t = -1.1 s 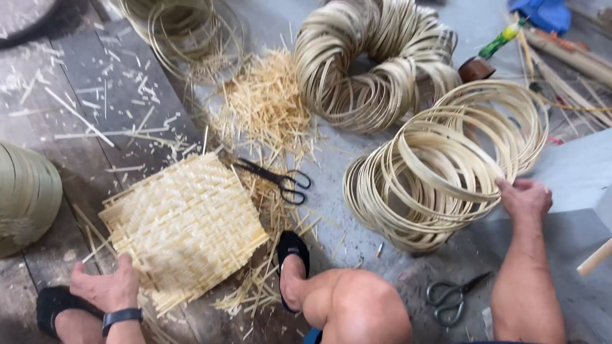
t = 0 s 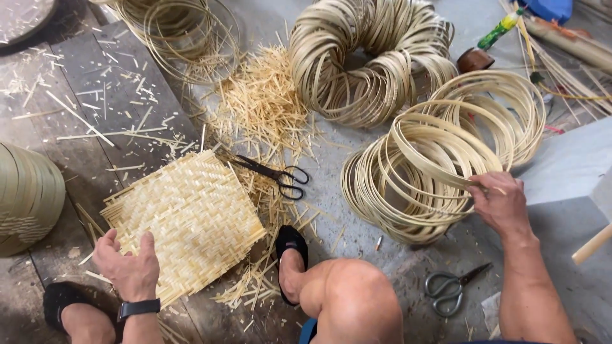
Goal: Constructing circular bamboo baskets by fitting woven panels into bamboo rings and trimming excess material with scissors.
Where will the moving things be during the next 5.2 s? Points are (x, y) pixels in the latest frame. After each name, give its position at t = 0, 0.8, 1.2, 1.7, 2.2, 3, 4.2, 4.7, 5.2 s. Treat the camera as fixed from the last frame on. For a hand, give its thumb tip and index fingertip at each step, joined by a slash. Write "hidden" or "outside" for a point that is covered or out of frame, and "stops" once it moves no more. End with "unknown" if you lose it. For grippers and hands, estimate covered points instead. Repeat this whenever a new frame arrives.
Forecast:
bamboo ring: (447, 153) (144, 153) (159, 284) (206, 273) (95, 209) (171, 243) (205, 218) (204, 217) (209, 217)
left hand: (147, 236)/(111, 232) (176, 229)/(179, 197) (112, 264)/(128, 235) (77, 258)/(157, 268) (25, 306)/(59, 282) (59, 271)/(86, 269) (156, 255)/(146, 242) (161, 252)/(155, 249) (165, 253)/(163, 252)
right hand: (468, 187)/(472, 179) (156, 189)/(162, 197) (87, 307)/(68, 250) (156, 252)/(168, 232) (177, 150)/(165, 137) (212, 162)/(200, 158) (246, 190)/(247, 183) (241, 191)/(245, 186) (249, 191)/(255, 188)

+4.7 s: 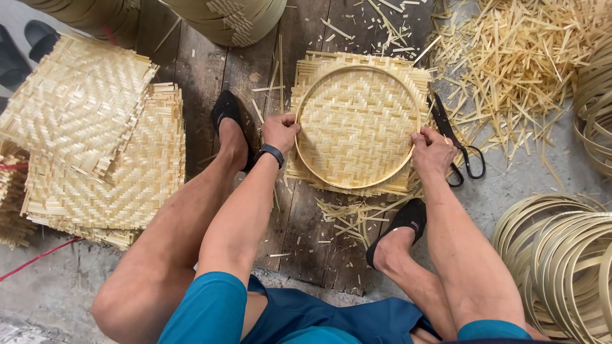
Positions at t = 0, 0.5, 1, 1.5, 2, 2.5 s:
bamboo ring: (357, 126) (360, 129) (359, 141) (360, 135) (357, 137) (352, 150)
left hand: (298, 125)/(295, 118) (300, 129)/(298, 126) (300, 138)/(299, 130) (360, 81)/(361, 63) (358, 79)/(356, 82) (355, 84)/(350, 94)
right hand: (414, 134)/(421, 130) (419, 138)/(426, 140) (419, 146)/(426, 145) (319, 189)/(326, 152) (370, 85)/(374, 72) (401, 101)/(401, 116)

